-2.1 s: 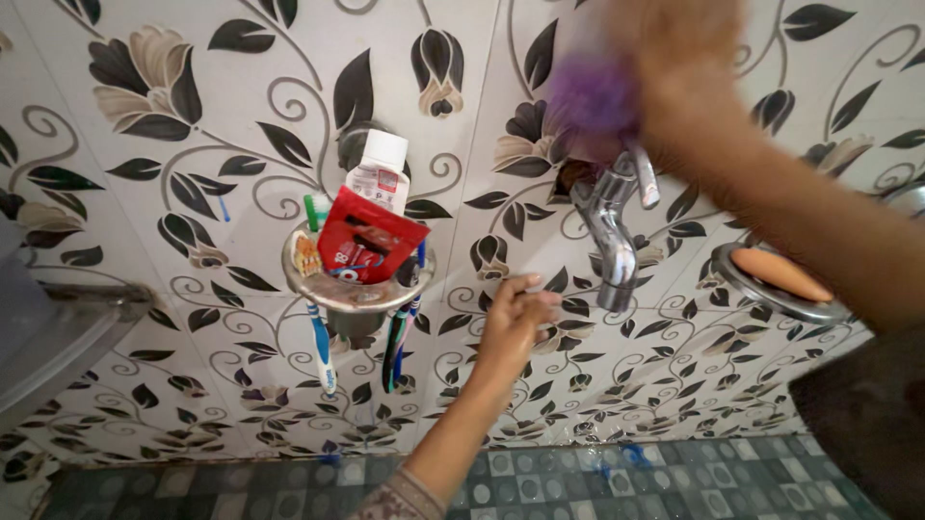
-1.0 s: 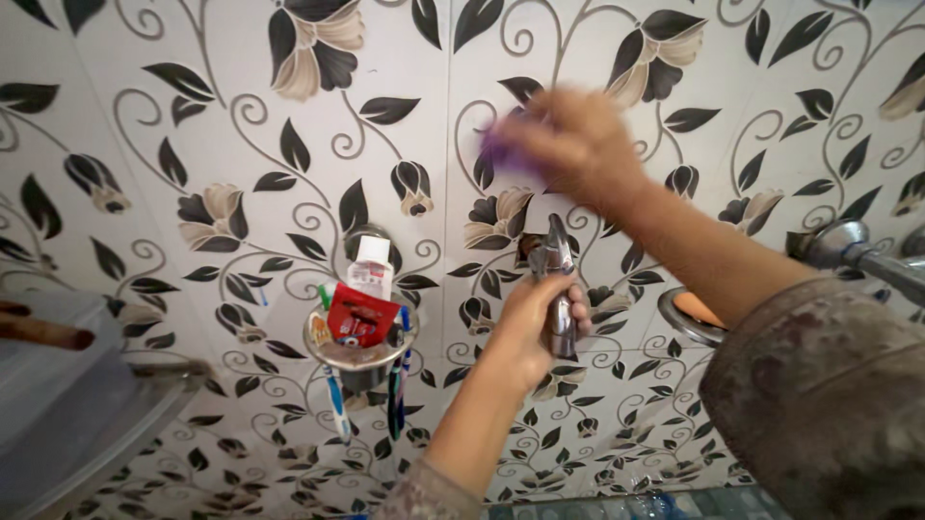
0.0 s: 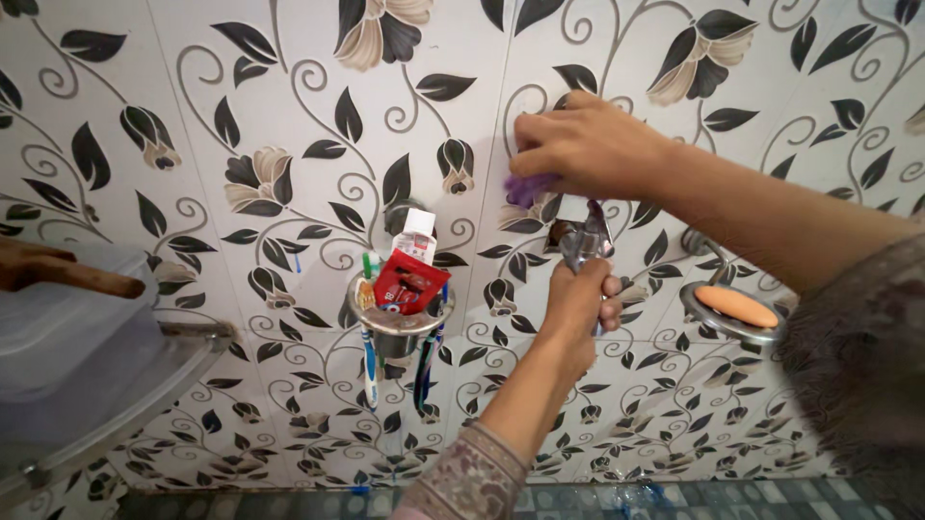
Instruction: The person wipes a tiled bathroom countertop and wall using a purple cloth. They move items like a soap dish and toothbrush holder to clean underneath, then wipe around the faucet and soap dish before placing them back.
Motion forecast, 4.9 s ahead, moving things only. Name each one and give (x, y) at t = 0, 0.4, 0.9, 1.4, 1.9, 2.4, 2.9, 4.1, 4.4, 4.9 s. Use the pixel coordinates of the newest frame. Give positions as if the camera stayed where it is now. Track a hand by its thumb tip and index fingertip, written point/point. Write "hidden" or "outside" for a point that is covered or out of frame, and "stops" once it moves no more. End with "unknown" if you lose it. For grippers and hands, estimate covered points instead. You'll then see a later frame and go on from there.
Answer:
purple cloth: (530, 185) (701, 87) (582, 56) (586, 58) outside outside outside (857, 154) (912, 142) (786, 170)
left hand: (609, 263)/(603, 270) (610, 262)/(604, 270) (615, 264)/(608, 271) (604, 261)/(597, 268) (602, 260)/(594, 270) (600, 262)/(600, 263) (614, 262)/(618, 263) stops
right hand: (546, 192)/(533, 184) (693, 97)/(697, 89) (609, 74)/(604, 69) (608, 97)/(615, 31) outside (915, 121)/outside (914, 132)/outside (814, 175)/(907, 140) (861, 147)/(904, 136) (752, 210)/(781, 173)

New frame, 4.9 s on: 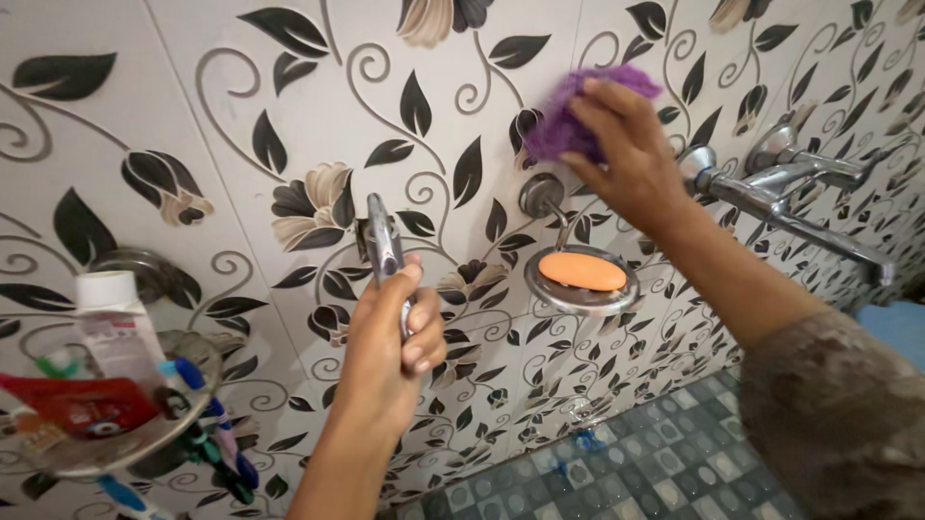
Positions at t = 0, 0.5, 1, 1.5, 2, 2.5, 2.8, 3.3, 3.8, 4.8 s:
purple cloth: (581, 113) (604, 84) (578, 158) (541, 174) (548, 182) (570, 174) (540, 151) (578, 221) (573, 220) (575, 209)
left hand: (411, 270)/(417, 274) (413, 272)/(421, 273) (412, 270)/(419, 274) (416, 271)/(413, 286) (417, 273)/(417, 286) (412, 268)/(419, 268) (411, 265)/(426, 260) (419, 307)/(449, 291) (544, 259)/(532, 241) (572, 229)/(564, 206)
right hand: (562, 163)/(576, 117) (572, 146)/(562, 112) (579, 169)/(577, 140) (562, 175)/(550, 160) (559, 181)/(552, 166) (562, 215)/(555, 189) (543, 219)/(527, 204) (537, 242)/(571, 205) (579, 241)/(603, 215) (616, 233)/(618, 218)

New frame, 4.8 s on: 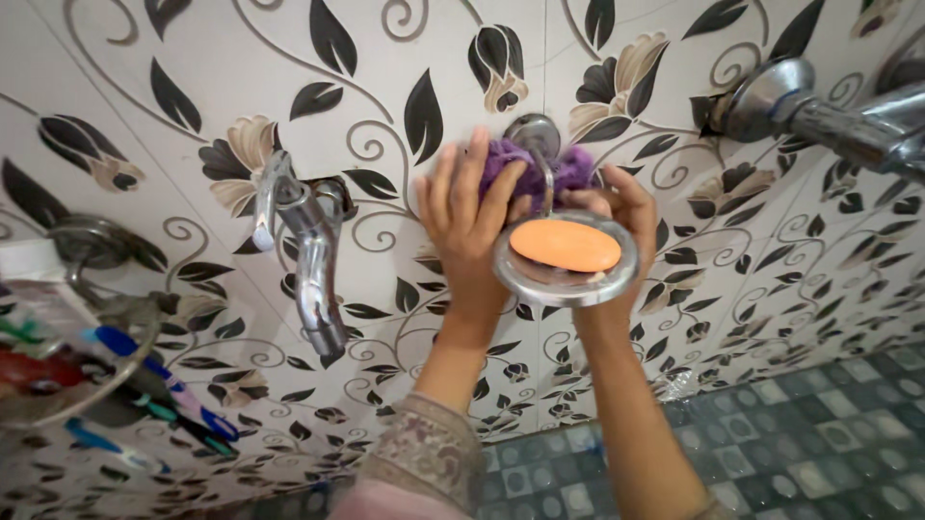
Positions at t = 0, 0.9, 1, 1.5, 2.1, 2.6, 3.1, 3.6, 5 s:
purple cloth: (535, 170) (579, 178) (583, 174) (585, 163) (532, 177) (548, 169) (541, 182) (547, 156) (579, 153)
left hand: (528, 200)/(517, 166) (583, 160)/(466, 133) (581, 153)/(465, 127) (574, 147)/(475, 119) (518, 165)/(530, 128) (534, 141)/(549, 119) (538, 160)/(533, 124) (561, 131)/(536, 76) (539, 255)/(531, 232)
right hand: (597, 209)/(607, 185) (670, 233)/(653, 226) (672, 240)/(654, 232) (655, 245)/(643, 239) (655, 240)/(635, 234) (647, 245)/(632, 240) (618, 258)/(621, 236) (608, 264)/(619, 236) (579, 146)/(574, 125)

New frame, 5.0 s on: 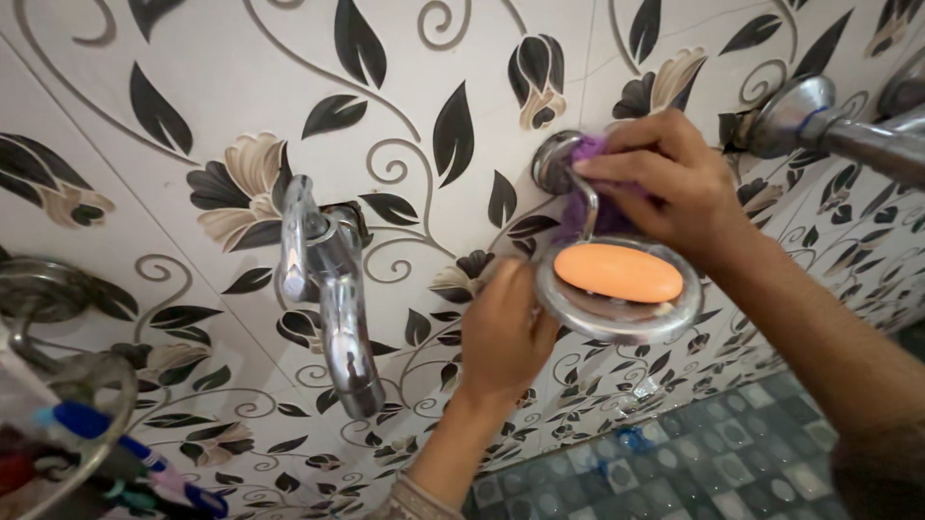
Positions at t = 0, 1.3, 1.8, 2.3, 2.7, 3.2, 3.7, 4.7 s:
purple cloth: (596, 188) (565, 204) (628, 153) (644, 133) (627, 160) (755, 79) outside (758, 89)
left hand: (554, 292)/(546, 269) (500, 272)/(492, 254) (483, 270)/(473, 244) (488, 264)/(480, 242) (490, 262)/(484, 240) (498, 256)/(498, 235) (491, 264)/(493, 245) (501, 269)/(499, 248)
right hand: (594, 181)/(591, 160) (582, 174)/(611, 170) (634, 106)/(644, 88) (611, 98)/(623, 71) (595, 126)/(598, 106) (737, 29)/(776, 22) outside (796, 87)/outside

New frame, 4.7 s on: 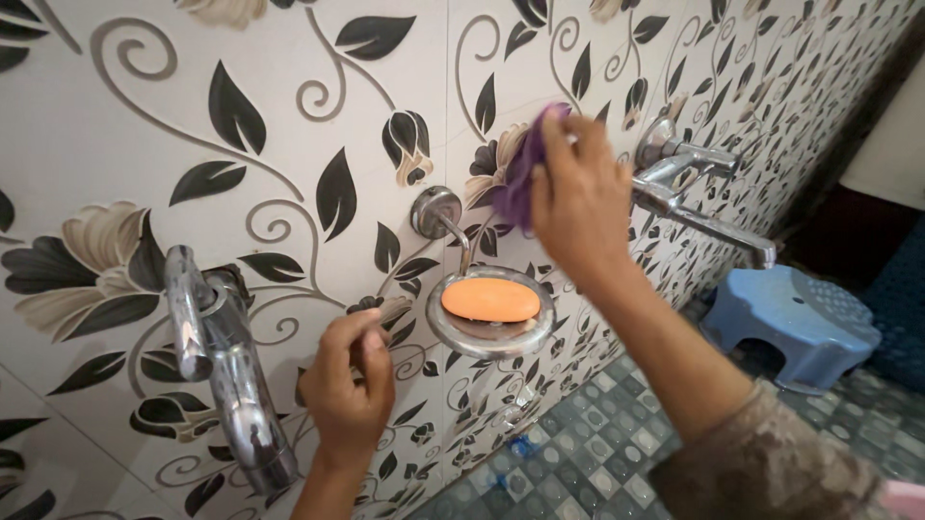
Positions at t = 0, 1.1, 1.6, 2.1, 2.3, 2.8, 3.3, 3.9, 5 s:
purple cloth: (529, 166) (551, 147) (528, 161) (469, 210) (491, 248) (536, 206) (559, 204) (531, 209) (571, 212)
left hand: (373, 332)/(368, 313) (397, 332)/(398, 316) (392, 340)/(390, 323) (397, 333)/(398, 319) (400, 333)/(399, 315) (406, 328)/(404, 312) stops
right hand: (550, 164)/(561, 111) (570, 90)/(583, 84) (543, 116)/(557, 112) (484, 182)/(492, 176) (495, 235)/(505, 228) (506, 232)/(524, 195) (546, 221)/(564, 175) (495, 238)/(514, 197) (562, 242)/(572, 193)

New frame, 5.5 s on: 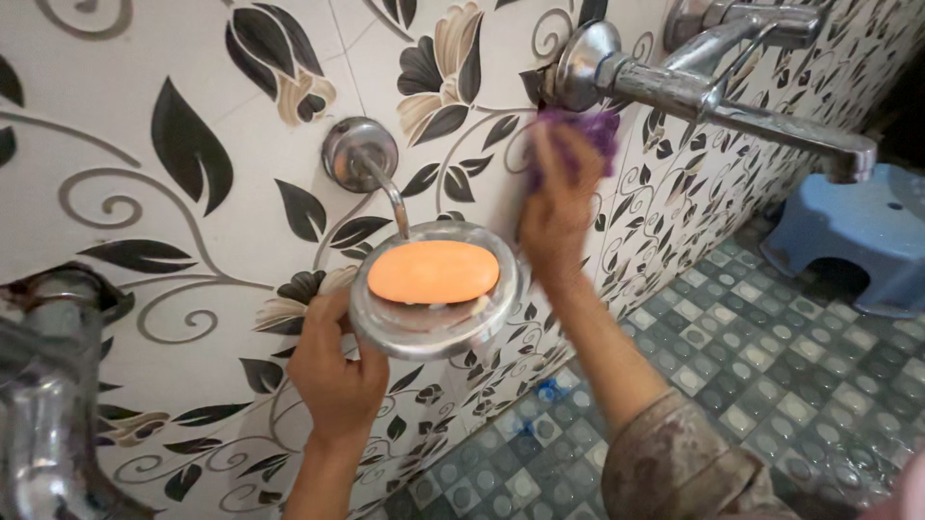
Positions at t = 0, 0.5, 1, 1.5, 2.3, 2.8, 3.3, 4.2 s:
purple cloth: (575, 144) (503, 230) (655, 119) (564, 146) (608, 128) (531, 61) outside (571, 173)
left hand: (364, 313)/(358, 291) (380, 320)/(364, 290) (365, 319)/(362, 305) (390, 317)/(381, 308) (400, 335)/(384, 301) (401, 330)/(391, 306) (378, 338)/(373, 323) (363, 338)/(357, 328)
right hand: (546, 191)/(539, 129) (441, 295)/(444, 264) (633, 130)/(678, 86) (547, 174)/(553, 129) (583, 154)/(605, 100) (504, 114)/(496, 46) outside (535, 192)/(572, 153)

